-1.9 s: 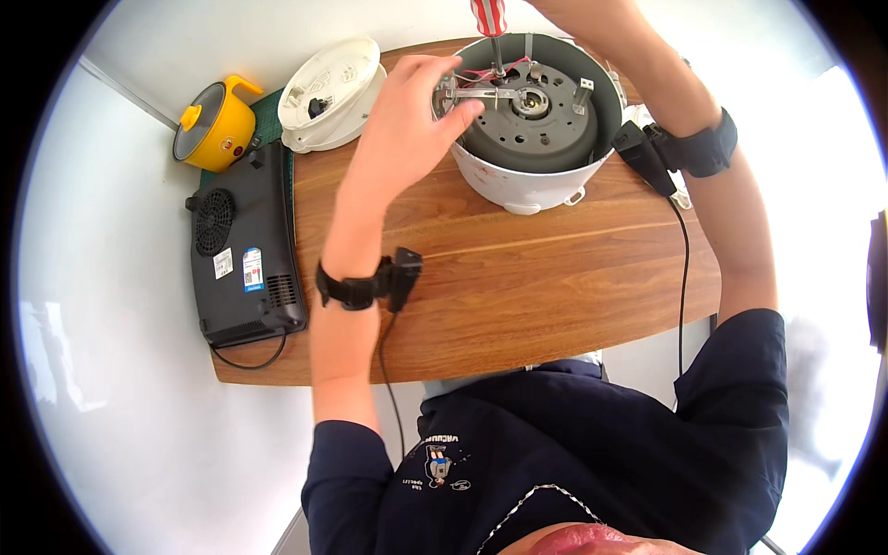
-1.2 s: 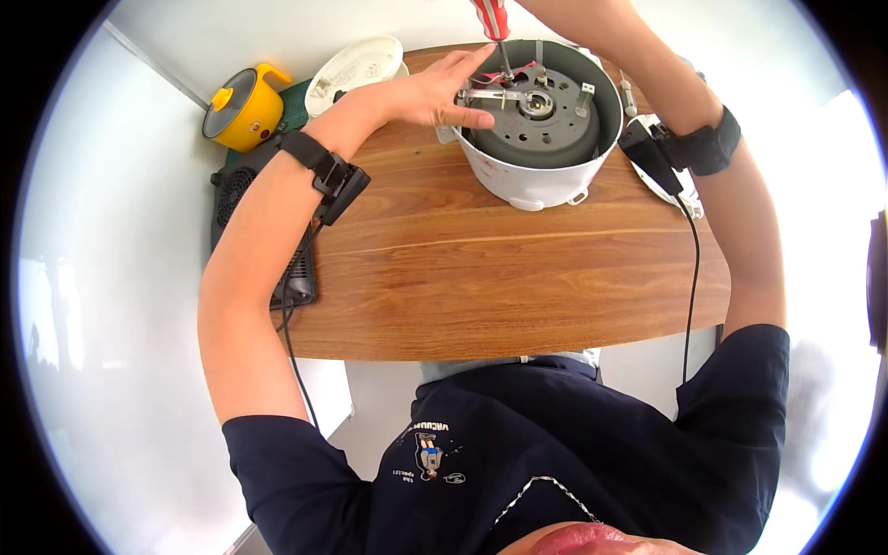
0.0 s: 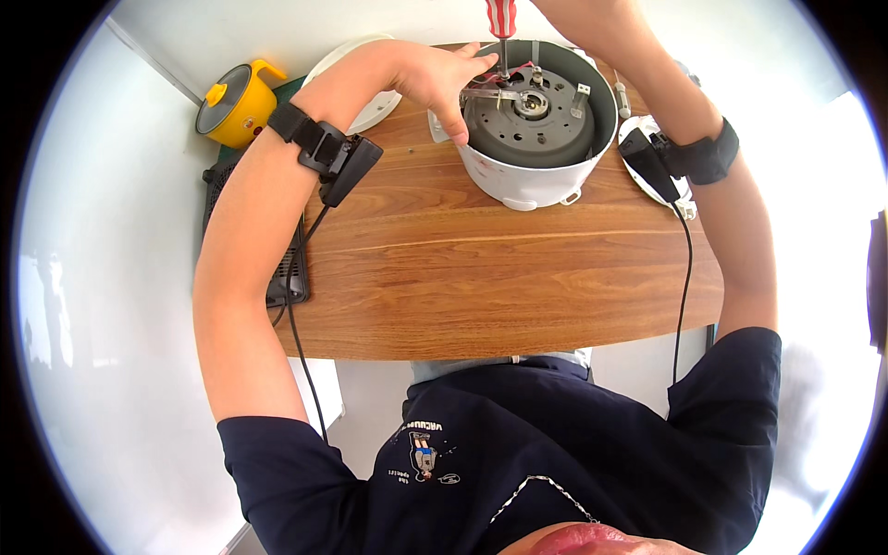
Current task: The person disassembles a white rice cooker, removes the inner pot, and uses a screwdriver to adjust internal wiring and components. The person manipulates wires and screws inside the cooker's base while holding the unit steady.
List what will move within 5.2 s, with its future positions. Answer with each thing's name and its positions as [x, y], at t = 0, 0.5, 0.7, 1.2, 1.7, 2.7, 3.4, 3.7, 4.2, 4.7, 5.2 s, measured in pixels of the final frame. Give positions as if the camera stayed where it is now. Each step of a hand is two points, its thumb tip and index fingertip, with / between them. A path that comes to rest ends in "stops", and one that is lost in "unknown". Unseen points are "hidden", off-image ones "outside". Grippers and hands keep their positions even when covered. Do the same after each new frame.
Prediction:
red and white screwdriver: [501, 21] [504, 20] [503, 20] [498, 24] [501, 26] [502, 28] [502, 11] outside [498, 7] stops
left hand: [452, 142]/[481, 55] [451, 141]/[490, 58] [450, 140]/[497, 58] [447, 140]/[494, 58] [446, 138]/[496, 58] [451, 137]/[498, 57] [454, 142]/[494, 63] [449, 139]/[495, 57] [496, 86]/[509, 72] [493, 75]/[502, 69] [498, 76]/[502, 72]

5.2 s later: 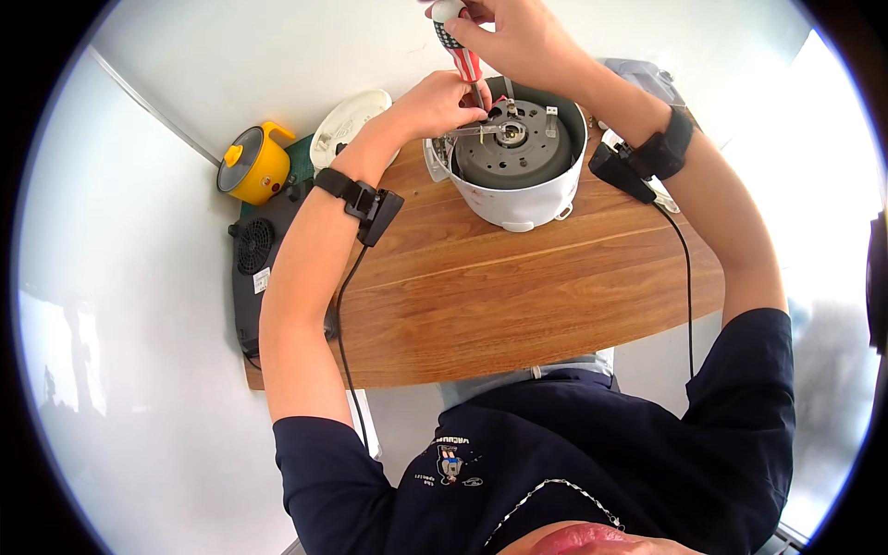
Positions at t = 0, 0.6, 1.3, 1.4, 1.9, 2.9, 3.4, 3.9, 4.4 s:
red and white screwdriver: [463, 57] [488, 38] [555, 59] [557, 61] [545, 69] [555, 65] [566, 61] [581, 56] [573, 59]
white control panel with circuit board: [434, 161] [434, 161] [434, 161] [434, 161] [434, 161] [434, 161] [427, 152] [393, 142] [418, 132]
small metal screw: hidden hidden [473, 107] [475, 107] [485, 117] [412, 194] stops
left hand: [477, 115]/[481, 110] [477, 114]/[480, 108] [466, 108]/[469, 102] [464, 110]/[468, 104] [475, 124]/[476, 117] [406, 192]/[411, 185] [423, 154]/[416, 164] [369, 145]/[372, 156] [402, 131]/[394, 139]
right hand: [444, 34]/[428, 4] outside [599, 39]/[603, 11] [600, 44]/[606, 18] [584, 50]/[590, 25] [603, 43]/[606, 22] [614, 40]/[618, 21] [629, 38]/[639, 20] [622, 39]/[627, 21]

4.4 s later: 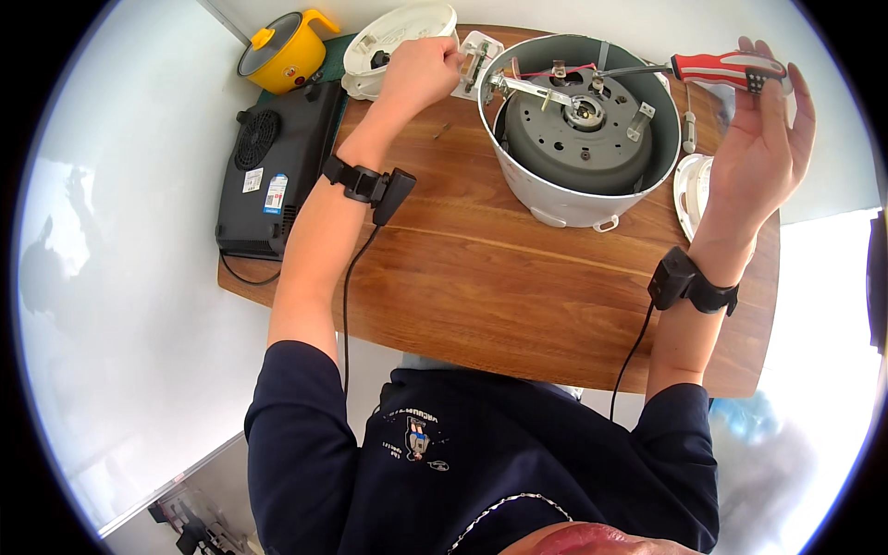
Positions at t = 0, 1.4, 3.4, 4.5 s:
red and white screwdriver: [703, 68] [687, 60] [657, 38] [656, 26]
white rice cooker body: [580, 132] [580, 132] [580, 132] [598, 134]
white control panel with circuit board: [477, 65] [475, 48] [502, 26] [526, 41]
left hand: [462, 57]/[449, 63] [460, 42]/[455, 55] [513, 38]/[500, 60] [529, 75]/[520, 81]
right hand: [774, 85]/[784, 68] [754, 78]/[776, 55] unknown

